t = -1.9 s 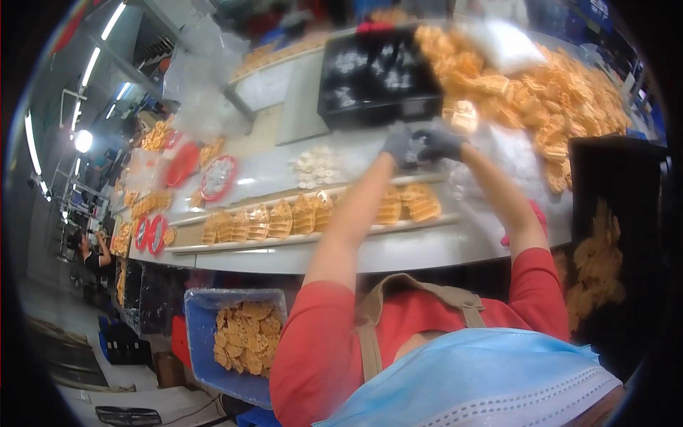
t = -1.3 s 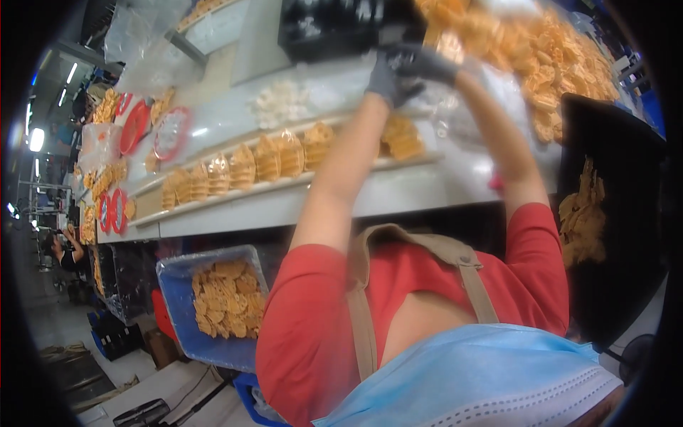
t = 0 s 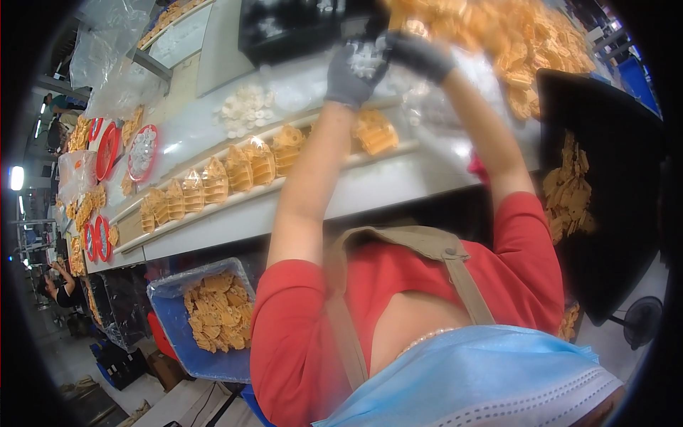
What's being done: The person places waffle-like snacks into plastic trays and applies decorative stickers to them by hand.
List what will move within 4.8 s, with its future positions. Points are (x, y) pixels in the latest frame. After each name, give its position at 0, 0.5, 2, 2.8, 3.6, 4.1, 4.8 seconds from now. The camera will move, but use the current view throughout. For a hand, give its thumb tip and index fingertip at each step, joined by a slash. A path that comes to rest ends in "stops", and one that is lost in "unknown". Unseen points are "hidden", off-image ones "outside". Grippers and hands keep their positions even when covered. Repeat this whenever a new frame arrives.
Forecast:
bunch of small white plastic gears: (367, 60) (333, 102) (265, 175) (330, 175) (347, 174) (355, 176) (360, 174)
small white plastic gear: hidden hidden (244, 88) hidden (348, 128) (363, 126) (384, 124)
left hand: (350, 46)/(360, 43) (313, 89)/(329, 85) (247, 165)/(259, 154) (319, 155)/(336, 152) (336, 155)/(350, 151) (362, 169)/(359, 157) (354, 154)/(361, 152)
right hand: (385, 43)/(378, 40) (353, 62)/(350, 60) (275, 77)/(271, 81) (360, 115)/(371, 118) (378, 121)/(380, 114) (390, 123)/(385, 116) (398, 123)/(397, 120)

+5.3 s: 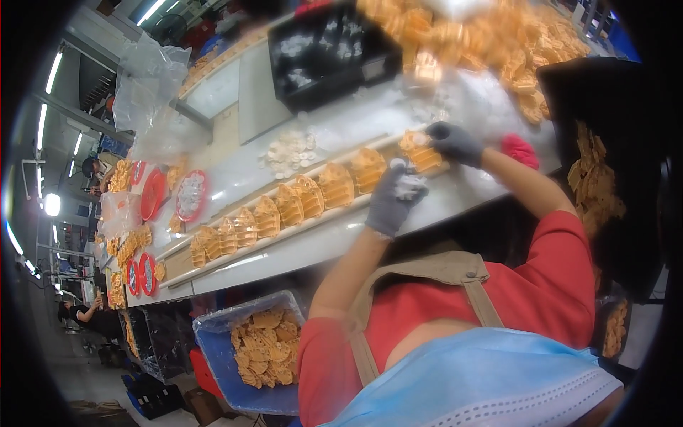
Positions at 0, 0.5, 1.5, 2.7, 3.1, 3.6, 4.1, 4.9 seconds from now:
bunch of small white plastic gears: (409, 186) (391, 200) (339, 211) (321, 225) (342, 216) (359, 211) (363, 213) (343, 216)
left hand: (410, 177)/(409, 172) (382, 186)/(388, 176) (318, 196)/(332, 188) (305, 210)/(316, 204) (329, 200)/(339, 193) (346, 194)/(358, 188) (349, 195)/(360, 190) (332, 202)/(344, 192)
right hand: (430, 147)/(425, 134) (433, 132)/(433, 128) (353, 101)/(354, 101) (298, 143)/(299, 142) (330, 139)/(330, 139) (353, 156)/(362, 153) (361, 152)/(363, 147) (321, 151)/(321, 151)

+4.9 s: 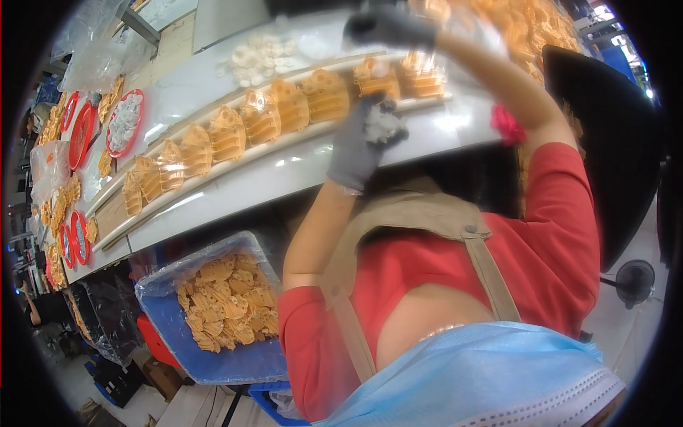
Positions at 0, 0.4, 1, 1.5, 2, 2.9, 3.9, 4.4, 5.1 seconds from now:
bunch of small white plastic gears: (382, 125) (367, 131) (378, 127) (351, 131) (335, 144) (333, 141) (342, 127) stops
small white plastic gear: hidden hidden hidden (313, 14) (329, 76) (322, 77) (330, 79) stops
left hand: (375, 103)/(384, 96) (369, 120)/(370, 103) (391, 134)/(384, 104) (333, 112)/(346, 102) (342, 138)/(329, 114) (347, 137)/(328, 113) (334, 110)/(338, 93) (334, 115)/(330, 95) (314, 105)/(327, 100)
right hand: (355, 41)/(352, 42) (330, 37)/(332, 35) (314, 34)/(311, 31) (334, 15)/(326, 21) (331, 73)/(338, 75) (327, 73)/(320, 66) (350, 92)/(341, 86) (344, 43)/(341, 44) (320, 33)/(322, 36)

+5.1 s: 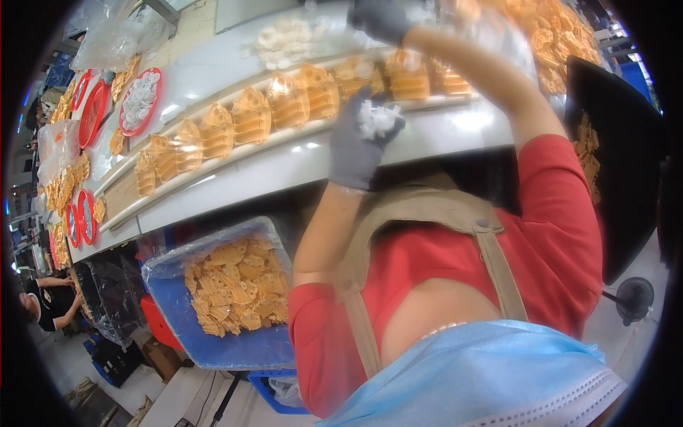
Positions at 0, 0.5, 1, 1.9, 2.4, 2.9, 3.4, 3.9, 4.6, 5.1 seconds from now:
bunch of small white plastic gears: (378, 118) (388, 119) (398, 120) (351, 146) (360, 144) (387, 156) (430, 137) (452, 127) (391, 129) (366, 131)
small white plastic gear: hidden hidden outside (317, 75) hidden hidden hidden hidden (322, 78) (322, 78)
left hand: (356, 95)/(368, 91) (366, 94)/(380, 89) (382, 98)/(393, 91) (333, 129)/(336, 112) (364, 143)/(347, 114) (361, 133)/(379, 120) (403, 110)/(425, 101) (426, 87)/(439, 83) (358, 100)/(381, 99) (338, 106)/(354, 100)
right hand: (358, 23)/(360, 26) (355, 22)/(354, 19) outside (319, 74)/(329, 71) (329, 76)/(339, 66) (357, 76)/(356, 75) (440, 91)/(423, 83) (447, 114)/(431, 107) (380, 24)/(373, 25) (360, 23)/(359, 25)

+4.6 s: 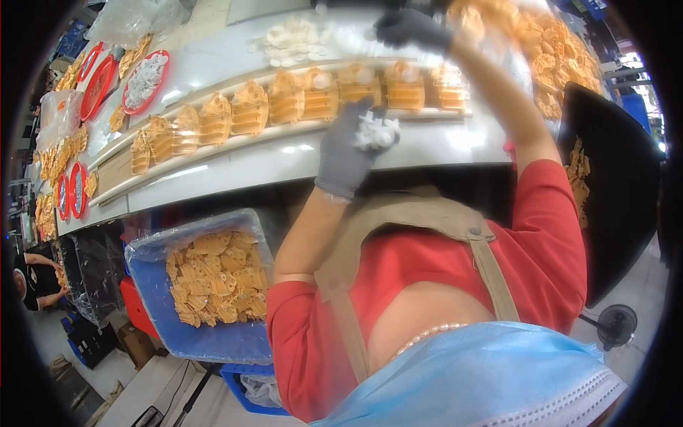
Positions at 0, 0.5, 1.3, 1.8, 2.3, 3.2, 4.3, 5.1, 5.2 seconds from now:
bunch of small white plastic gears: (377, 131) (353, 131) (356, 131) (311, 146) (301, 147) (311, 141) (298, 144) (306, 165) (313, 170)
small white plastic gear: hidden hidden outside (297, 50) (265, 90) (260, 96) (275, 93) hidden hidden
left hand: (348, 101)/(370, 103) (328, 106)/(345, 101) (335, 106)/(347, 97) (287, 138)/(290, 109) (291, 132)/(278, 114) (320, 140)/(302, 126) (276, 126)/(286, 114) (290, 152)/(302, 137) (298, 156)/(310, 143)
right hand: (378, 33)/(371, 34) (361, 31)/(360, 33) (354, 10)/(347, 13) (284, 59)/(279, 65) (272, 66)/(274, 73) (275, 77)/(280, 79) (284, 73)/(286, 66) (394, 196)/(385, 193) (396, 204)/(388, 200)

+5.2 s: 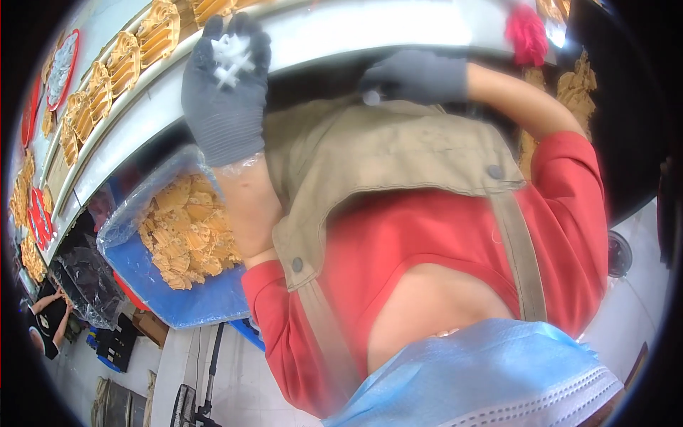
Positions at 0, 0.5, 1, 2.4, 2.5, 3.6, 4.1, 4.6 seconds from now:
bunch of small white plastic gears: (232, 59) (239, 82) (240, 75) (209, 6) (210, 3) (173, 10) (190, 13) (168, 29)
small white plastic gear: (371, 97) (395, 116) (391, 110) outside outside outside outside outside
left hand: (199, 43)/(220, 20) (203, 65)/(225, 39) (207, 63)/(229, 36) outside outside outside outside (140, 20)/outside
right hand: (382, 93)/(369, 88) (391, 112)/(381, 99) (391, 107)/(384, 100) outside outside outside outside outside

